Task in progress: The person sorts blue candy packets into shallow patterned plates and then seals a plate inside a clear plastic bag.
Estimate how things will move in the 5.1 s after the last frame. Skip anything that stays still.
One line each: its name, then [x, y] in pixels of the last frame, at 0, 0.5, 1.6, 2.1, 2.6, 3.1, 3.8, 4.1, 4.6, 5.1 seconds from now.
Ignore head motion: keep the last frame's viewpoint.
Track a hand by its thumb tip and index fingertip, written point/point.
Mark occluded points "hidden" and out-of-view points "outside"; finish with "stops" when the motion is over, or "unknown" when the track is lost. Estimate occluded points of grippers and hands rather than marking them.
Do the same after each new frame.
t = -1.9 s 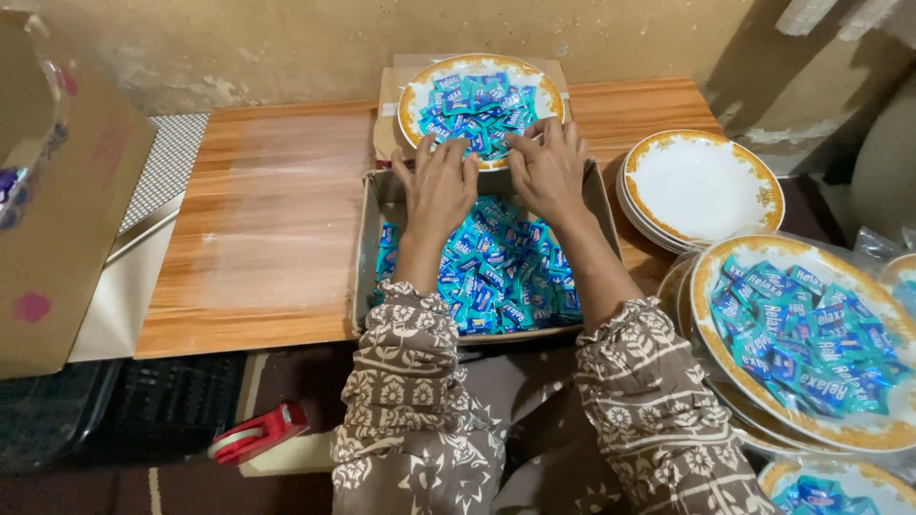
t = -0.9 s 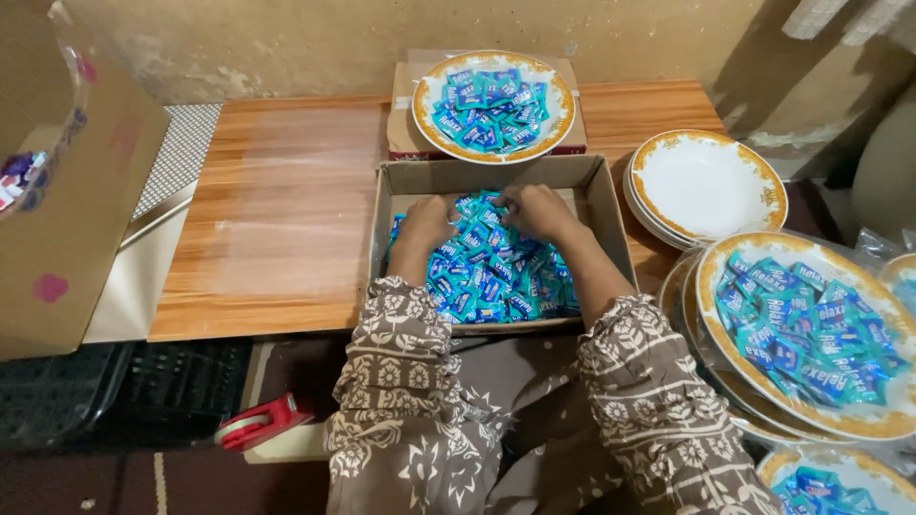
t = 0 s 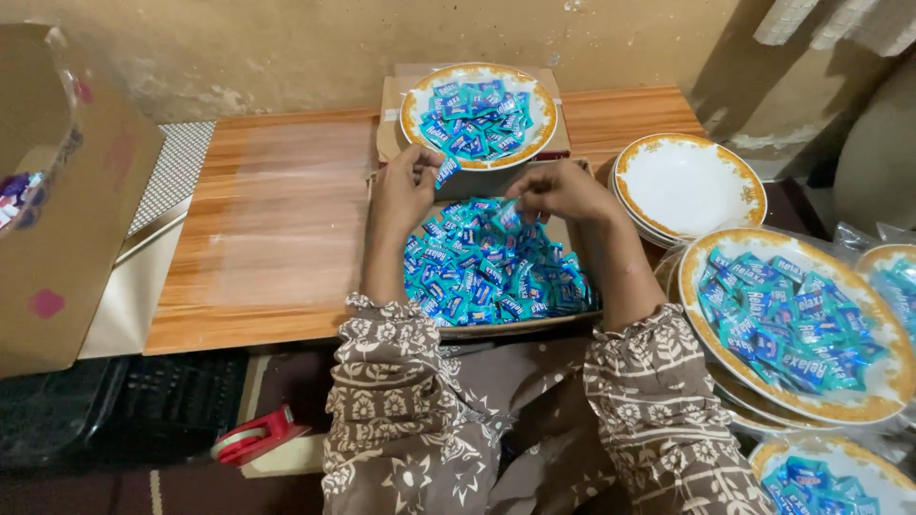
left hand: [430, 173]/[441, 167] [437, 171]/[446, 165] [426, 208]/[438, 203] [439, 238]/[436, 220] [419, 227]/[431, 220] [457, 153]/[457, 144] [427, 189]/[425, 184] [430, 192]/[427, 184] [425, 202]/[427, 193] [455, 251]/[453, 242]
right hand: [524, 206]/[513, 199] [530, 225]/[526, 226] [521, 210]/[516, 205] [523, 233]/[520, 219] [519, 208]/[513, 210] [517, 150]/[518, 136] [458, 145]/[453, 140] [463, 137]/[460, 119] [497, 156]/[491, 157] [491, 254]/[492, 239]

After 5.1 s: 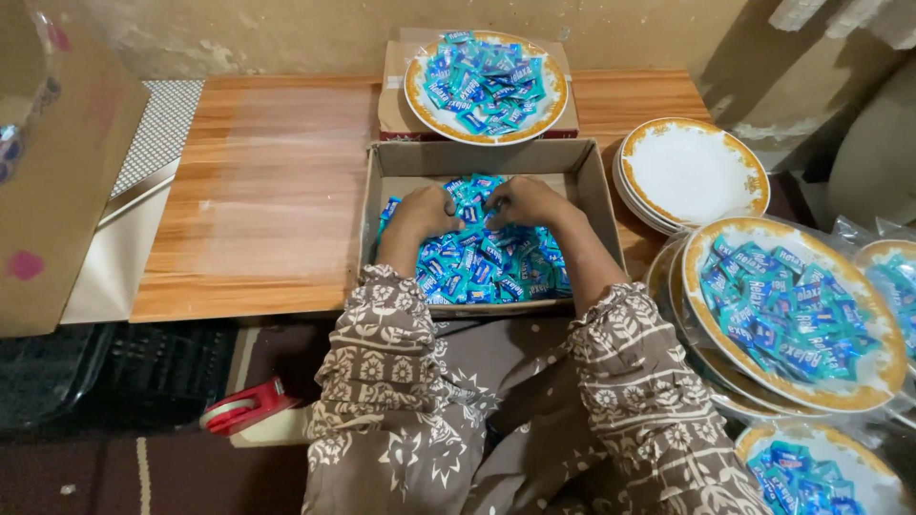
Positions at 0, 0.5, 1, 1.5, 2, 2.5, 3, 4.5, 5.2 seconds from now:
left hand: [454, 224]/[452, 215] [429, 198]/[433, 196] [445, 135]/[451, 126] [434, 177]/[443, 170] [477, 226]/[481, 205] [471, 217]/[477, 200] [462, 137]/[464, 129] [438, 196]/[440, 191] [468, 139]/[458, 120]
right hand: [490, 229]/[491, 213] [515, 193]/[515, 187] [520, 132]/[516, 127] [535, 148]/[530, 166] [513, 226]/[508, 201] [515, 205]/[512, 195] [525, 135]/[519, 127] [526, 186]/[522, 165] [516, 139]/[505, 117]

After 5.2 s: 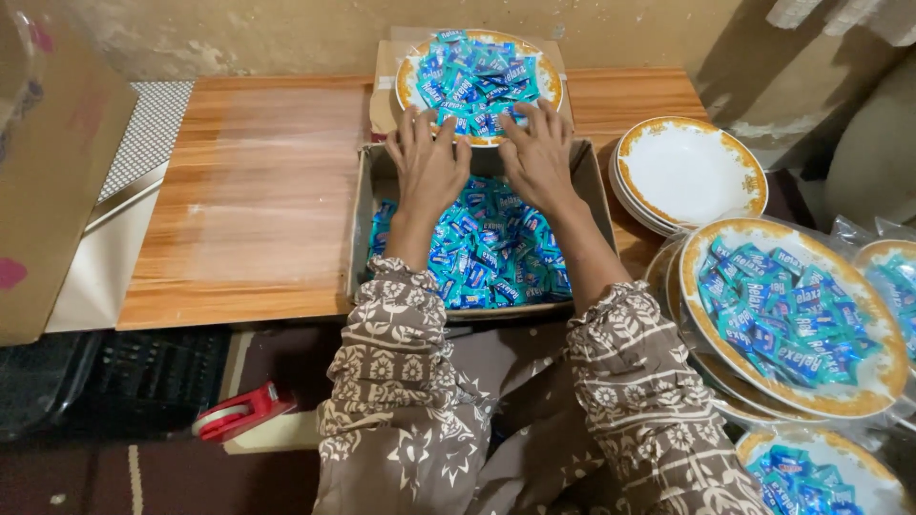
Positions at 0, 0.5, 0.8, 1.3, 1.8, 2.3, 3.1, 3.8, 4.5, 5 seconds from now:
left hand: [462, 141]/[452, 122] [426, 190]/[435, 187] [435, 210]/[438, 198] [419, 180]/[429, 175] [461, 144]/[461, 128] [415, 146]/[425, 145] [447, 196]/[452, 190] [446, 136]/[452, 115] [450, 218]/[452, 201] [419, 197]/[431, 192]
right hand: [510, 141]/[499, 118] [520, 179]/[515, 180] [504, 215]/[499, 193] [511, 182]/[505, 173] [506, 136]/[503, 132] [534, 135]/[525, 139] [520, 202]/[510, 184] [513, 137]/[503, 107] [498, 224]/[502, 201] [522, 186]/[523, 182]

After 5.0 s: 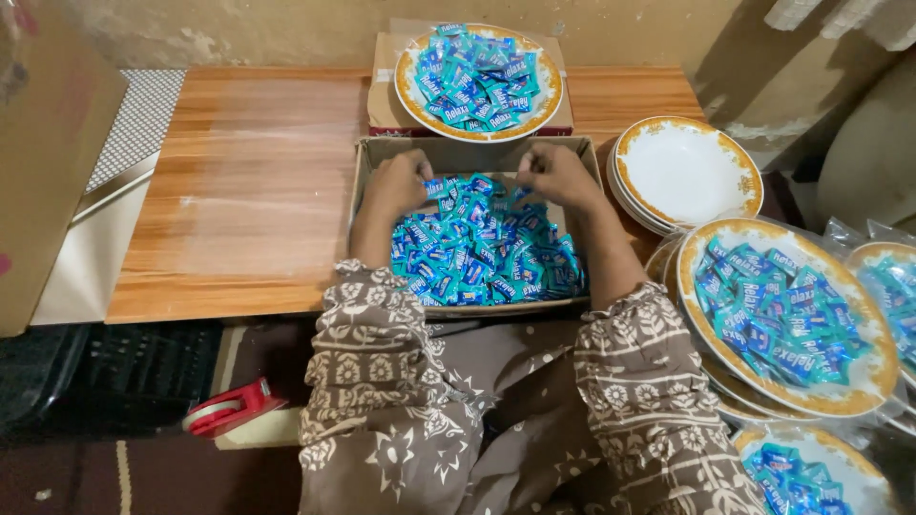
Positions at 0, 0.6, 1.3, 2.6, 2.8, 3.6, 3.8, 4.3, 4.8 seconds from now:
left hand: [415, 187]/[427, 183] [458, 126]/[455, 113] [433, 175]/[448, 168] [433, 111]/[432, 108] [442, 113]/[442, 108] [408, 136]/[412, 127] [414, 150]/[418, 146] [440, 209]/[442, 182] [421, 185]/[423, 185]
right hand: [519, 177]/[521, 173] [515, 130]/[501, 108] [501, 188]/[498, 180] [515, 121]/[515, 113] [500, 117]/[498, 117] [436, 101]/[449, 90] [478, 97]/[463, 79] [498, 189]/[497, 192] [514, 202]/[512, 203]

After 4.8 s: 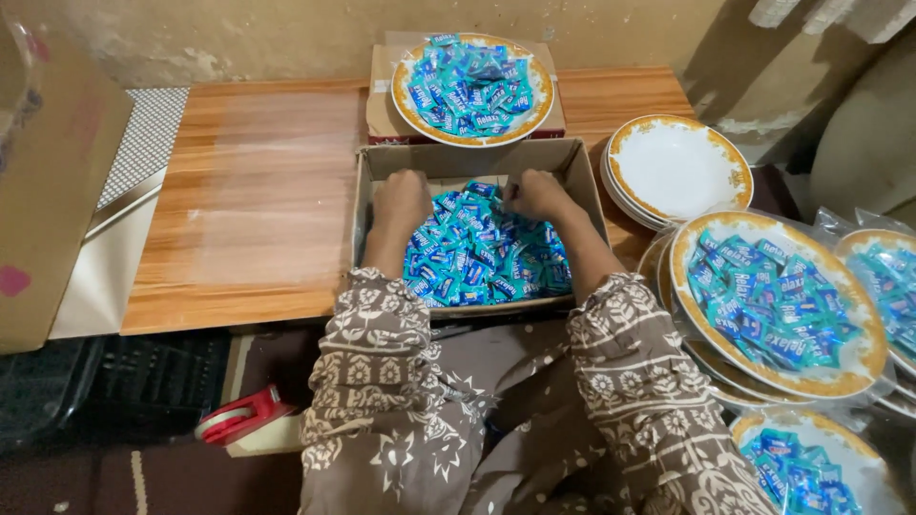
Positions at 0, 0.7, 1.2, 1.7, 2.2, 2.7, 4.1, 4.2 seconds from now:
left hand: [420, 192]/[422, 192] [428, 210]/[428, 205] [432, 204]/[431, 198] [423, 185]/[428, 181] [454, 133]/[452, 125] [421, 185]/[431, 181] [452, 135]/[447, 123] [450, 131]/[444, 117]
right hand: [510, 205]/[508, 206] [539, 140]/[529, 117] [532, 115]/[533, 106] [524, 115]/[524, 109] [507, 130]/[499, 125] [496, 178]/[514, 185] [506, 131]/[503, 116] [511, 127]/[508, 109]

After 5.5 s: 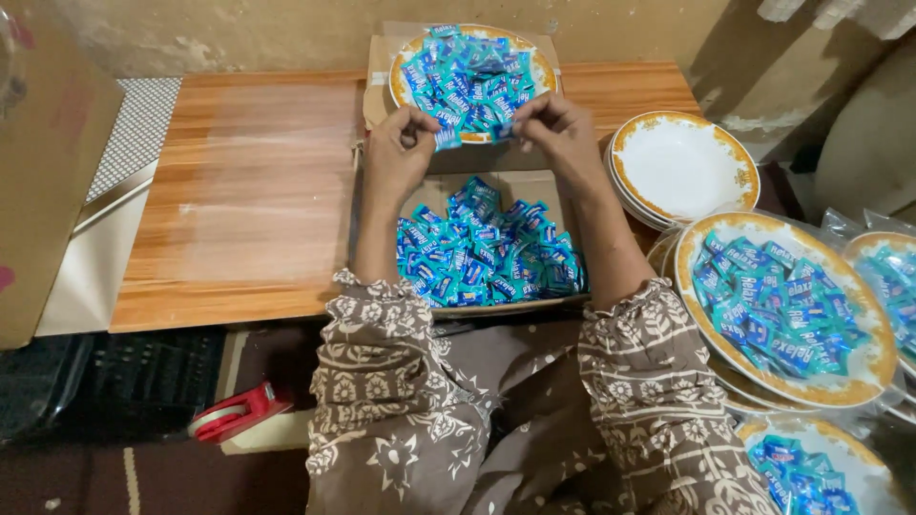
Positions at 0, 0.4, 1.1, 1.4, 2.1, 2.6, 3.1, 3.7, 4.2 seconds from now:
gold-rimmed plate of blue candies in clear plastic: [474, 83] [474, 83] [474, 83] [474, 83] [472, 84] [478, 93] [480, 104] [478, 108] [472, 94]
left hand: [428, 138]/[438, 133] [446, 126]/[443, 121] [430, 242]/[434, 221] [425, 219]/[429, 219] [418, 105]/[402, 85] [418, 129]/[389, 69] [409, 119]/[384, 91] [417, 133]/[391, 93] [398, 114]/[379, 114]
right hand: [521, 128]/[519, 118] [498, 129]/[495, 126] [510, 238]/[510, 221] [513, 223]/[506, 211] [531, 101]/[522, 89] [561, 111]/[574, 71] [554, 117]/[573, 89] [546, 141]/[550, 106] [545, 119]/[561, 126]

